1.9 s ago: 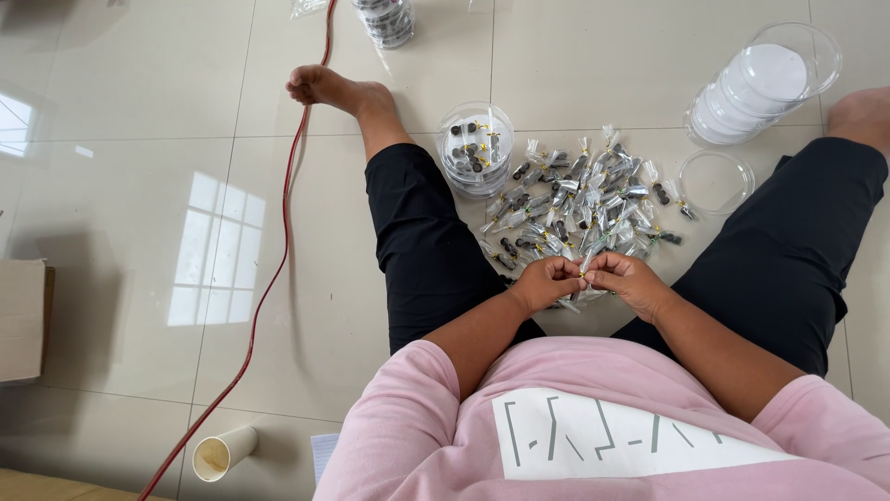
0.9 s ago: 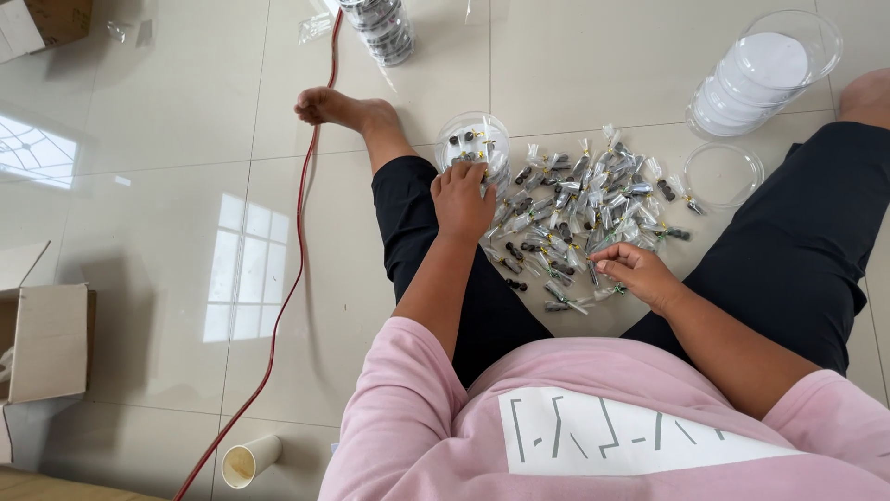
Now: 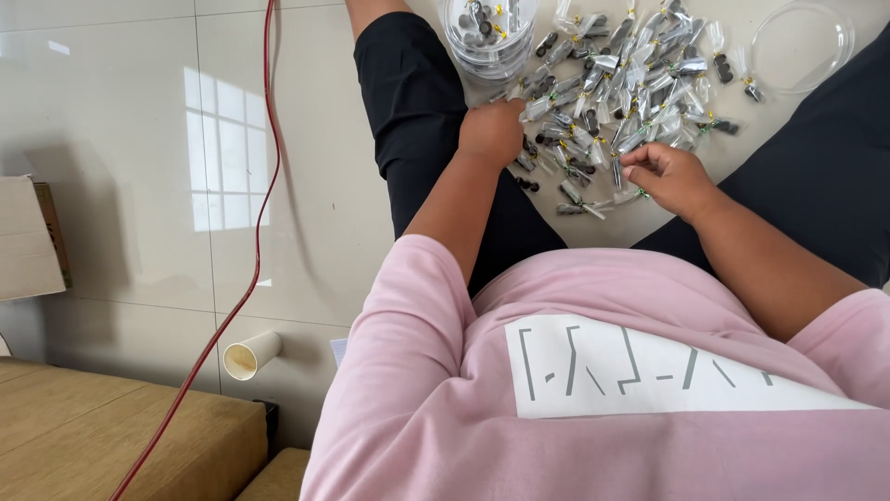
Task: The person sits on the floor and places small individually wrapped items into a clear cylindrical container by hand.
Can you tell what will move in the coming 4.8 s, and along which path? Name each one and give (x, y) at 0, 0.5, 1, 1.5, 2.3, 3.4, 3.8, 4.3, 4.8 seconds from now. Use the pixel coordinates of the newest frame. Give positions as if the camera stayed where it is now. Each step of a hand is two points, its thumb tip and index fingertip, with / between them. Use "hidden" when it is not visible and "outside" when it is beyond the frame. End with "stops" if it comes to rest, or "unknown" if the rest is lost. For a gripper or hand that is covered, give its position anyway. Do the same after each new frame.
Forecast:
small wrapped item with gold tie: hidden (512, 103) (605, 164) (607, 157) (604, 166) (606, 173) (613, 168) (612, 171) (608, 175)
left hand: (518, 118)/(516, 115) (520, 126)/(514, 140) (593, 170)/(600, 163) (608, 167)/(611, 155) (608, 165)/(610, 160) (601, 184)/(599, 175) (610, 182)/(606, 173) (609, 188)/(606, 171) (605, 189)/(601, 171)
right hand: (627, 174)/(624, 165) (624, 172)/(620, 161) (617, 171)/(610, 153) (610, 178)/(605, 165) (613, 170)/(612, 172) (614, 179)/(614, 176) stops

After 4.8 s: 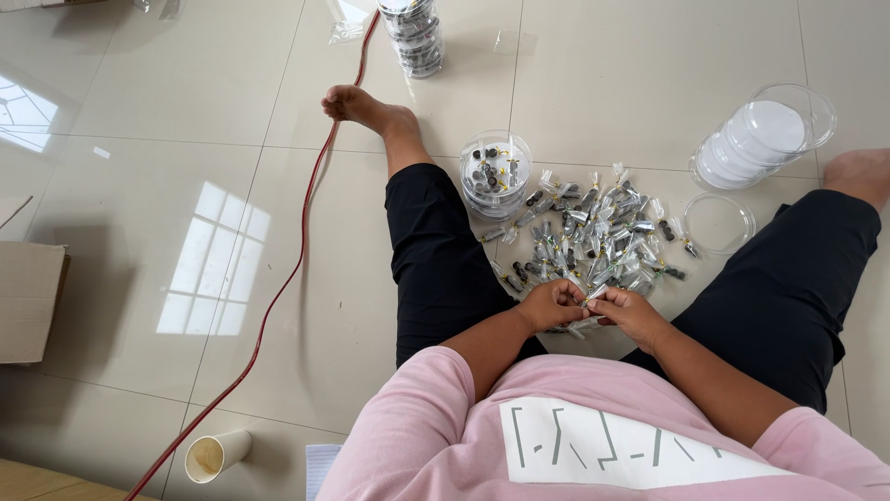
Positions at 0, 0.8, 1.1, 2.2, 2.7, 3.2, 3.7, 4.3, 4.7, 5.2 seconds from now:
small wrapped item with gold tie: (587, 302) (591, 300) (592, 300) (594, 300) (593, 300) (590, 302) (588, 304) (503, 164) (512, 164) (512, 164)
left hand: (585, 314)/(581, 300) (585, 307)/(585, 298) (584, 308)/(586, 299) (585, 311)/(587, 300) (587, 313)/(586, 301) (584, 313)/(584, 305) (584, 314)/(587, 305) (504, 183)/(495, 161) (505, 194)/(504, 175) (548, 235)/(555, 224)
right hand: (589, 303)/(590, 306) (591, 301)/(595, 303) (591, 302)/(592, 296) (593, 302)/(596, 302) (593, 301)/(597, 301) (592, 298)/(598, 297) (594, 299)/(598, 298) (613, 284)/(608, 284) (628, 268)/(622, 266) (615, 195)/(613, 188)

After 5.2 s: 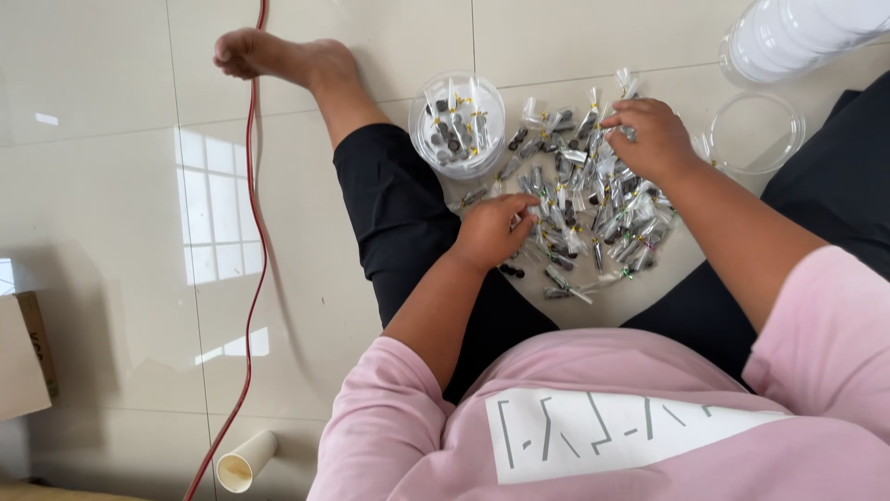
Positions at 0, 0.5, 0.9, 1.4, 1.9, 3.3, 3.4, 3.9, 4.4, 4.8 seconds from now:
small wrapped item with gold tie: hidden hidden (611, 124) (603, 300) (586, 272) (583, 288) stops
left hand: (529, 215)/(535, 199) (527, 216)/(534, 204) (535, 218)/(535, 205) (605, 282)/(619, 298) (584, 274)/(578, 266) (586, 285)/(578, 277) (588, 287)/(578, 277) (582, 288)/(576, 272) (576, 283)/(575, 281) (578, 284)/(578, 281)
right hand: (609, 136)/(607, 125) (584, 112)/(594, 102) (596, 137)/(604, 130) (620, 296)/(613, 296) (596, 281)/(591, 275) (588, 280)/(592, 286) (589, 279)/(594, 283) (589, 276)/(590, 277) stops

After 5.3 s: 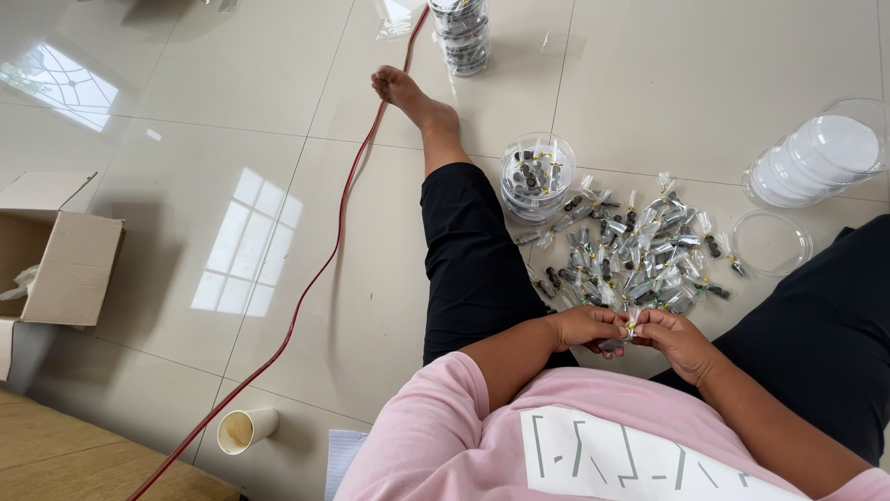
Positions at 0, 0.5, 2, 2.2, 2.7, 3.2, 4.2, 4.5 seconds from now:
small wrapped item with gold tie: hidden hidden hidden hidden hidden (646, 265) (622, 315) (620, 315)
left hand: (624, 334)/(623, 335) (622, 334)/(625, 334) (568, 191)/(557, 157) (569, 196)/(557, 158) (568, 198)/(558, 158) (630, 289)/(633, 258) (616, 311)/(615, 308) (616, 316)/(610, 308)
right hand: (632, 330)/(633, 327) (635, 330)/(633, 329) (700, 237)/(692, 227) (666, 211)/(661, 209) (633, 206)/(639, 208) (654, 264)/(655, 258) (632, 311)/(634, 316) (630, 312)/(630, 318)

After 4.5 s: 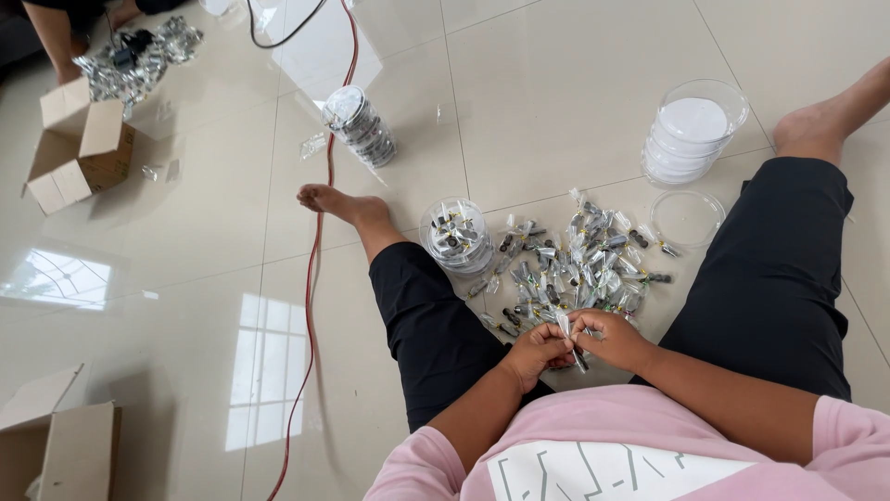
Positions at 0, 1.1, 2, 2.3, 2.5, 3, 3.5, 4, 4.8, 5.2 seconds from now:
left hand: (570, 343)/(564, 335) (573, 335)/(570, 332) (575, 340)/(569, 333) (572, 338)/(567, 331) (571, 335)/(566, 326) (571, 336)/(563, 317) (570, 336)/(567, 327) (571, 338)/(568, 332) stops
right hand: (577, 336)/(579, 342) (582, 335)/(583, 333) (576, 337)/(576, 330) (576, 336)/(573, 328) (579, 335)/(573, 331) (573, 338)/(569, 327) (574, 338)/(573, 334) (576, 341)/(575, 339) stops

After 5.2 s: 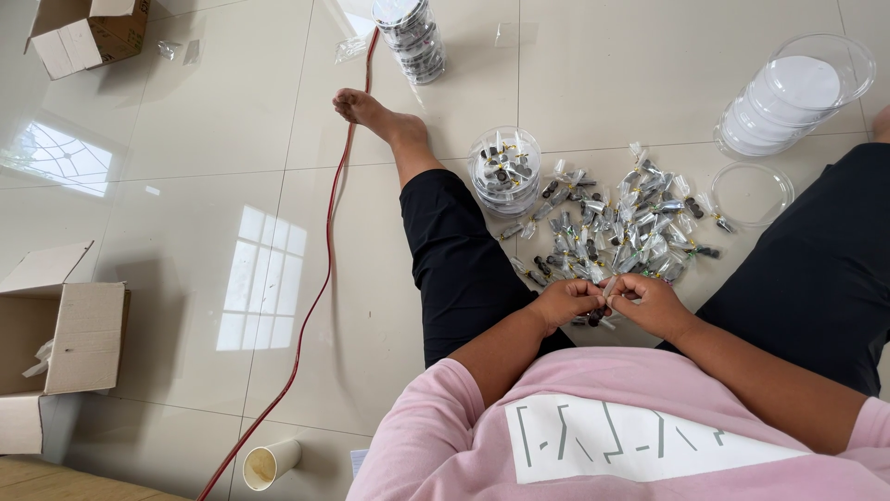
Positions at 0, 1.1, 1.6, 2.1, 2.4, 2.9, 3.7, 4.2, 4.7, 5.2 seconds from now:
left hand: (605, 301)/(605, 296) (596, 295)/(599, 294) (597, 299)/(597, 300) (601, 303)/(598, 304) (600, 301)/(602, 299) (602, 308)/(604, 302) (596, 289)/(613, 282) (587, 275)/(592, 257) (594, 278)/(614, 301) (602, 290)/(604, 295)
right hand: (606, 305)/(610, 304) (612, 305)/(610, 300) (611, 305)/(613, 303) (610, 305)/(614, 308) (614, 302)/(620, 305) (616, 303)/(615, 307) (614, 299)/(617, 300) (614, 297)/(618, 300) (623, 294)/(623, 295) (613, 302)/(613, 303)

